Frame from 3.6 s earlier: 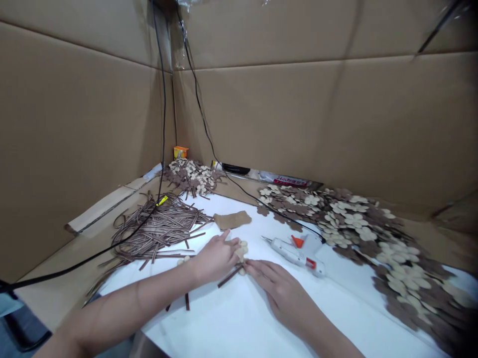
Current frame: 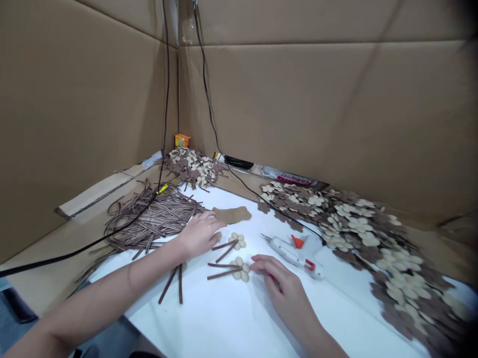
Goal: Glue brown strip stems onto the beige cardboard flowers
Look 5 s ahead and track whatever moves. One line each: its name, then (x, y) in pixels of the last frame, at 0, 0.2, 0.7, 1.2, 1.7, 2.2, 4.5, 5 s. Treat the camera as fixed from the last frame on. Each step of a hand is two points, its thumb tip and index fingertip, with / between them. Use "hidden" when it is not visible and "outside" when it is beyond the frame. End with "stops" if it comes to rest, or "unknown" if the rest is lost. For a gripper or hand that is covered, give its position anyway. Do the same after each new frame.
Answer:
beige flower with brown stems: (240, 268) (240, 269) (247, 268) (249, 237) (245, 240) (246, 242) hidden hidden
left hand: (218, 234)/(227, 228) (230, 236)/(234, 228) (235, 249)/(235, 243) (243, 239)/(241, 232) (239, 239)/(236, 232) (236, 239)/(235, 227) (193, 160)/(191, 158) (196, 182)/(196, 181)
right hand: (268, 274)/(250, 271) (246, 267)/(244, 260) (244, 273)/(243, 262) (247, 240)/(247, 229) (240, 241)/(242, 241) (242, 244)/(246, 250) (215, 272)/(213, 289) (242, 249)/(232, 252)

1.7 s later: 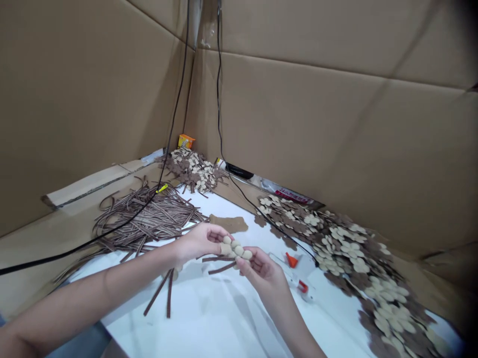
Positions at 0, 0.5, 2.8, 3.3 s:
left hand: (237, 252)/(234, 243) (233, 251)/(232, 238) (196, 162)/(194, 159) (196, 185)/(196, 184)
right hand: (238, 255)/(238, 253) (240, 258)/(242, 263) (208, 284)/(202, 302) (242, 265)/(229, 266)

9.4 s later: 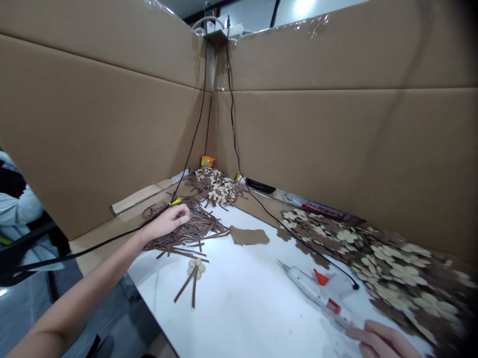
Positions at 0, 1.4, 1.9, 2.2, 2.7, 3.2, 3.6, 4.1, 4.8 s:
folded brown strip: hidden hidden (256, 272) (256, 274) (256, 276) (254, 260) (255, 268) (252, 271) (254, 263)
left hand: (191, 218)/(188, 222) (245, 282)/(245, 276) (251, 261)/(254, 255) (273, 278)/(280, 280) (264, 266)/(266, 286) (253, 251)/(261, 264) (258, 255)/(260, 272) (261, 264)/(260, 268) (257, 255)/(254, 269)

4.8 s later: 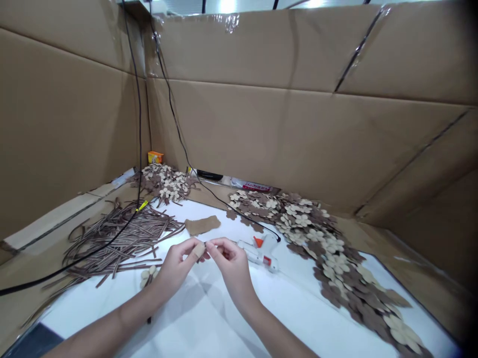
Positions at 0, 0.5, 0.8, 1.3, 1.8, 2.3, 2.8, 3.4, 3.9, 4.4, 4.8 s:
white hot glue gun: (258, 255) (258, 255) (258, 255) (258, 255) (258, 255) (258, 255) (258, 255) (258, 255) (255, 255) (266, 260) (245, 292)
folded brown strip: (204, 253) (206, 255) (199, 248) (192, 244) (185, 249) (188, 256) (195, 264) (188, 258) (186, 257) (180, 251) (179, 250)
beige cardboard flower: hidden hidden hidden hidden hidden (214, 283) (224, 287) stops
left hand: (205, 244)/(205, 257) (206, 248)/(207, 261) (200, 244)/(199, 260) (193, 238)/(192, 253) (191, 229)/(192, 242) (198, 238)/(198, 249) (207, 247)/(205, 260) (199, 243)/(199, 252) (197, 240)/(195, 252) (189, 238)/(189, 244) (189, 237)/(189, 242)
right hand: (207, 244)/(206, 251) (209, 246)/(206, 252) (245, 222)/(238, 222) (286, 237)/(289, 236) (251, 245)/(243, 238) (218, 291)/(209, 276) (237, 300)/(224, 289) (213, 312)/(199, 291) (278, 250)/(257, 242) (270, 268)/(263, 258) (253, 290)/(245, 288)

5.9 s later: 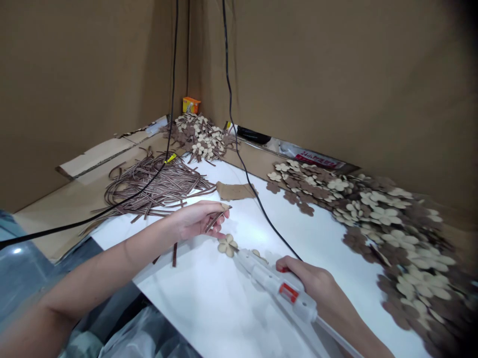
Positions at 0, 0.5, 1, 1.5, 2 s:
white hot glue gun: (274, 281) (274, 282) (273, 281) (272, 284) (275, 250)
folded brown strip: (215, 220) (216, 223) (221, 230) (222, 239) (222, 243)
left hand: (230, 207)/(227, 214) (234, 213)/(228, 220) (240, 228)/(231, 236) (236, 240)/(230, 245) (237, 247)/(229, 250)
right hand: (290, 286)/(280, 276) (290, 286)/(280, 276) (289, 285)/(283, 278) (286, 284)/(284, 279) (272, 265)/(286, 278)

